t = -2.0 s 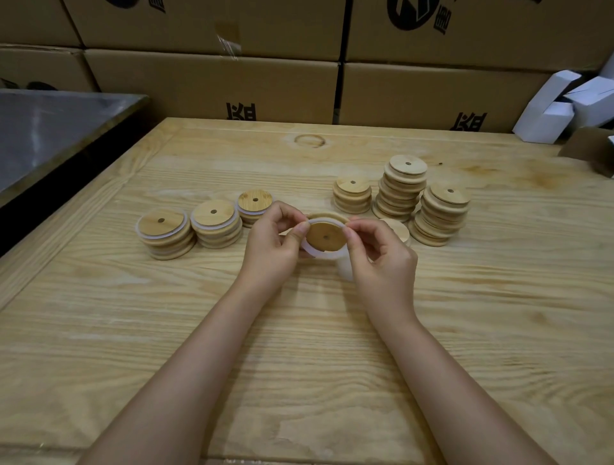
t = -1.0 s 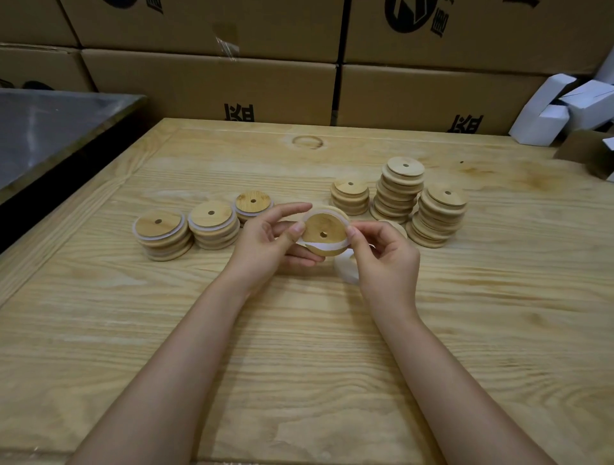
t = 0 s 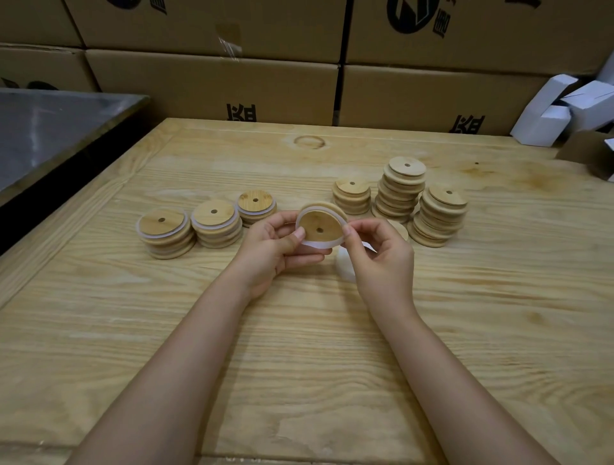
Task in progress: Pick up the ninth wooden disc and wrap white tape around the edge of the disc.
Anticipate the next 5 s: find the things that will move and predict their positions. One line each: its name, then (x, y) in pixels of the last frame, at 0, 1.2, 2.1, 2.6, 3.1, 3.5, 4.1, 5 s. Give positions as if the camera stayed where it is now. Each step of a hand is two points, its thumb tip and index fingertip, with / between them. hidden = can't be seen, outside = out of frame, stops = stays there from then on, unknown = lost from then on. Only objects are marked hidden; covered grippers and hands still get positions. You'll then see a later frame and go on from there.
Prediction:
round wooden disc: (321, 225) (319, 232) (312, 238) (312, 255) (313, 243) (311, 245) (311, 241) (304, 243)
white tape ring: (320, 227) (319, 232) (313, 240) (312, 256) (313, 245) (311, 247) (311, 243) (304, 243)
left hand: (306, 231)/(313, 219) (317, 244)/(307, 227) (319, 249)/(314, 232) (327, 258)/(318, 236) (317, 243)/(311, 226) (314, 245)/(310, 226) (311, 242)/(299, 224) (306, 227)/(312, 218)
right hand: (346, 227)/(346, 227) (345, 230)/(343, 230) (340, 232)/(339, 232) (328, 242)/(328, 241) (339, 236)/(338, 238) (333, 238)/(335, 240) (337, 239)/(334, 240) (335, 240)/(332, 230)

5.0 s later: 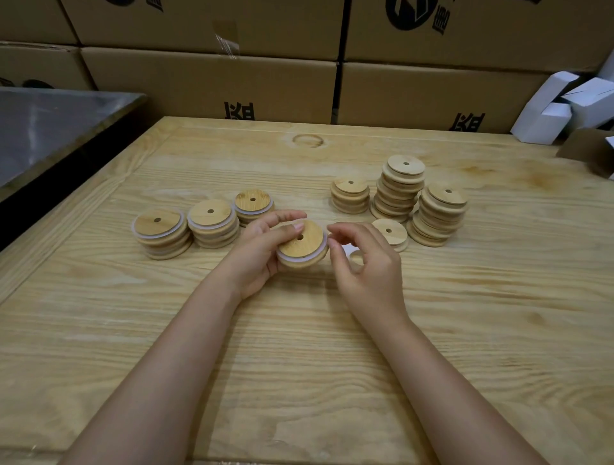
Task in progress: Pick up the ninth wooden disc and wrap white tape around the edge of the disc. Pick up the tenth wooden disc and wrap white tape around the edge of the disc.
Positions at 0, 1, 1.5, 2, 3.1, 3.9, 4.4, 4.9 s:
round wooden disc: (301, 243) (290, 249) (264, 206) (145, 209) (153, 214) stops
white tape ring: (301, 243) (290, 250) (264, 207) (145, 211) (153, 216) stops
round wooden disc: (390, 233) (390, 233) (390, 233) (390, 233) (385, 232) (373, 235) (386, 237) (331, 228)
pile of white tape rings: (354, 255) (354, 255) (354, 255) (354, 255) (354, 255) (341, 263) (340, 260) (337, 266)
left hand: (303, 227)/(309, 217) (298, 237)/(317, 231) (260, 200)/(268, 182) (137, 202)/(131, 182) (309, 241)/(314, 228) (342, 288)/(341, 264) (337, 282)/(339, 261) (313, 232)/(324, 222)
right hand: (333, 240)/(329, 229) (323, 246)/(320, 236) (335, 241)/(330, 238) (334, 243)/(328, 243) (389, 246)/(388, 228) (364, 247)/(376, 245) (370, 240)/(401, 218) (325, 249)/(339, 213)

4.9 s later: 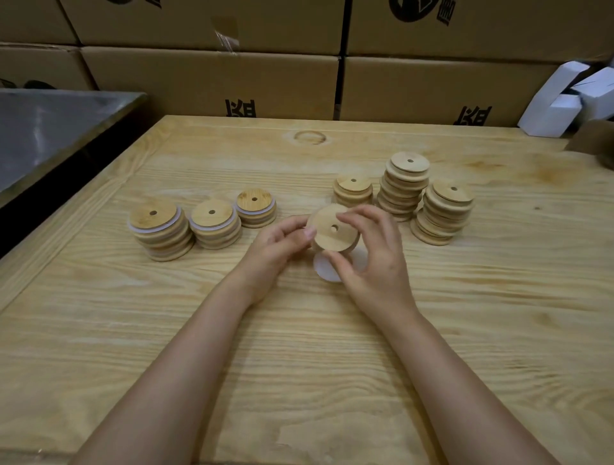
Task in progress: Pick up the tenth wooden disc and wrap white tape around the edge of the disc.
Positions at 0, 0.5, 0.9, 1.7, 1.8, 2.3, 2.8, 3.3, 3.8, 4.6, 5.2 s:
round wooden disc: (334, 229) (317, 234) (314, 231) (328, 243) (328, 244) (329, 247) (326, 245) (322, 243) (317, 232) (327, 231) (322, 230)
white tape ring: hidden (353, 256) (347, 255) (332, 244) (332, 244) (327, 247) (326, 246) (322, 246) (316, 235) (327, 232) (322, 232)
left hand: (315, 233)/(327, 222) (309, 230)/(314, 218) (306, 229)/(308, 211) (315, 227)/(320, 221) (317, 227)/(321, 224) (320, 234)/(315, 232) (319, 236)/(308, 236) (312, 231)/(303, 231) (301, 223)/(294, 227) (313, 228)/(314, 210) (307, 232)/(308, 217)
right hand: (327, 250)/(342, 213) (358, 245)/(355, 238) (362, 237)/(362, 242) (349, 229)/(351, 231) (348, 229)/(350, 230) (343, 232)/(343, 233) (348, 231)/(348, 231) (343, 234)/(342, 233) (342, 233)/(342, 234) (354, 230)/(353, 229) (347, 234)/(346, 234)

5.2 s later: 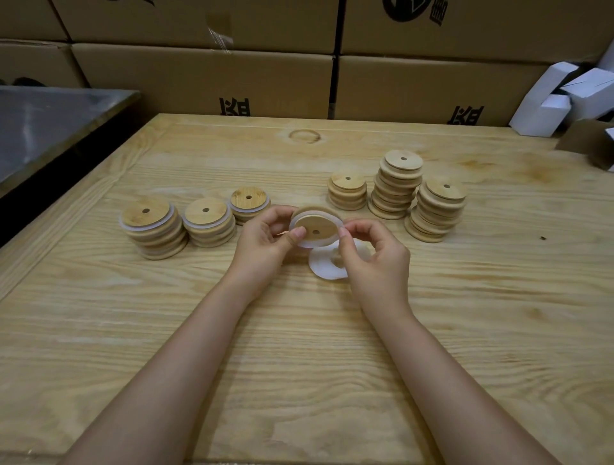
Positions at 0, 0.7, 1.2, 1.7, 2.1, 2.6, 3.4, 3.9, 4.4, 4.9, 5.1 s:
round wooden disc: (317, 227) (319, 233) (316, 235) (314, 233) (318, 243) (315, 237) (319, 235) (314, 241) stops
white tape ring: (317, 229) (319, 236) (316, 237) (314, 235) (318, 245) (315, 238) (319, 237) (314, 243) stops
left hand: (302, 230)/(303, 214) (316, 241)/(311, 225) (312, 241)/(299, 229) (308, 236)/(301, 223) (314, 235)/(311, 214) (306, 230)/(306, 213) (306, 234)/(315, 212) (314, 236)/(318, 212) (316, 235)/(308, 216) (307, 240)/(303, 220) (305, 240)/(301, 220)

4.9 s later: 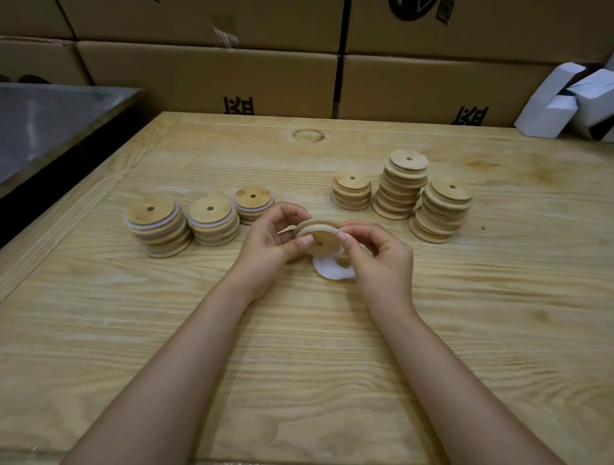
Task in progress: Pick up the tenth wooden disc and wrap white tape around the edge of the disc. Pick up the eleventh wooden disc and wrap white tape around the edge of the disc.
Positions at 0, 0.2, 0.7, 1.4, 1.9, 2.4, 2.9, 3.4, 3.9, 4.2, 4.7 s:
round wooden disc: (319, 239) (316, 236) (315, 233) (302, 239) (300, 246) (302, 241) (314, 247) (259, 188) (255, 193) stops
white tape ring: (319, 241) (315, 238) (315, 235) (302, 239) (300, 247) (301, 241) (314, 247) (259, 191) (256, 194) stops
left hand: (312, 240)/(308, 220) (310, 239)/(306, 219) (306, 232)/(302, 213) (298, 220)/(308, 208) (298, 227)/(309, 204) (295, 219)/(307, 200) (335, 249)/(331, 219) (285, 186)/(261, 158) (275, 190)/(249, 174) (278, 193)/(253, 160) (312, 215)/(311, 215)
right hand: (341, 235)/(341, 233) (338, 235)/(337, 232) (342, 233)/(339, 233) (335, 236)/(331, 227) (335, 239)/(331, 241) (341, 245)/(326, 221) (338, 250)/(328, 221) (357, 243)/(340, 227) (354, 244)/(337, 232) stops

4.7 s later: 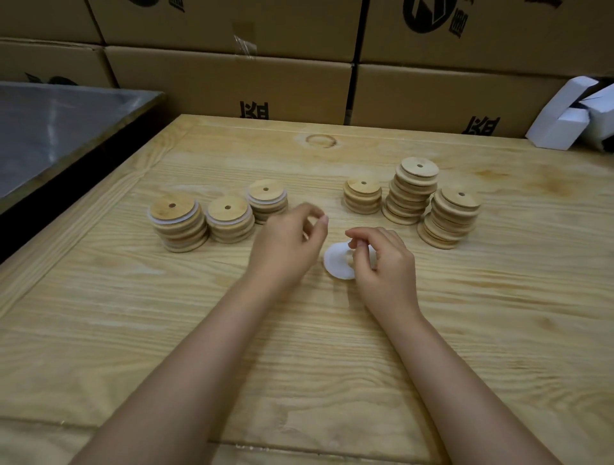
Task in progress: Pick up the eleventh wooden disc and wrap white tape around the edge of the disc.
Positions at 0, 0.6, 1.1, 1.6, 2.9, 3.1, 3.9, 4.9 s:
round wooden disc: (459, 198) (459, 198) (453, 202) (348, 230) (313, 229) (314, 229) (338, 239) (336, 238)
white tape ring: hidden hidden hidden hidden (348, 245) (342, 247) (335, 242) (331, 244)
left hand: (324, 216)/(323, 216) (302, 235)/(309, 241) (301, 236)/(309, 241) (304, 216)/(319, 233) (305, 219)/(306, 209) (306, 221)/(308, 206) (333, 232)/(328, 229) (317, 230)/(311, 230)
right hand: (363, 243)/(348, 233) (423, 231)/(470, 202) (453, 219)/(457, 196) (365, 250)/(349, 221) (364, 234)/(359, 225) (353, 231)/(349, 233) (346, 228)/(349, 226) (348, 229)/(349, 227)

